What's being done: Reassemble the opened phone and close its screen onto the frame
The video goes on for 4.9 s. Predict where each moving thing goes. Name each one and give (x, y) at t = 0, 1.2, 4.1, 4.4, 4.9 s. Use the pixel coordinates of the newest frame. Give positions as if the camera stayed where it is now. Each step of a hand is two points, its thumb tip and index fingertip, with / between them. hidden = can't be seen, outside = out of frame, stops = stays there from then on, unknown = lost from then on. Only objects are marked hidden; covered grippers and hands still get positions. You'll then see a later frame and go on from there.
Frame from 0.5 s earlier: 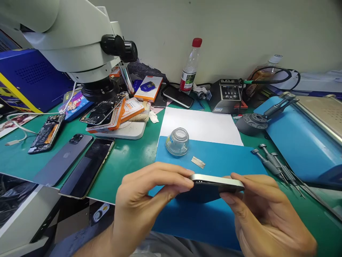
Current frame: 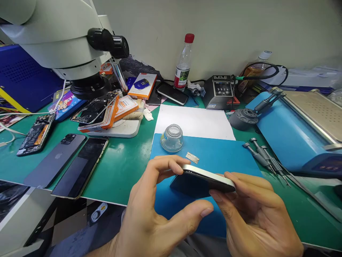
light green iPhone with partly open screen: (202, 181) (204, 192) (232, 214) (229, 212) (233, 214)
left hand: (209, 201)/(184, 175) (186, 180)/(177, 184) (235, 227)/(237, 186) (228, 221)/(228, 181) (235, 226)/(233, 183)
right hand: (212, 187)/(231, 180) (205, 200)/(210, 171) (252, 224)/(259, 193) (247, 220)/(252, 189) (245, 219)/(254, 188)

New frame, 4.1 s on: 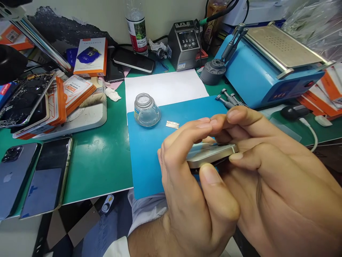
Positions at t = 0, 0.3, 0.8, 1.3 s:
left hand: (214, 165)/(211, 124) (207, 163)/(201, 123) (214, 164)/(206, 122) (212, 165)/(202, 119)
right hand: (229, 155)/(233, 122) (224, 155)/(225, 121) (223, 154)/(228, 118) (221, 152)/(224, 121)

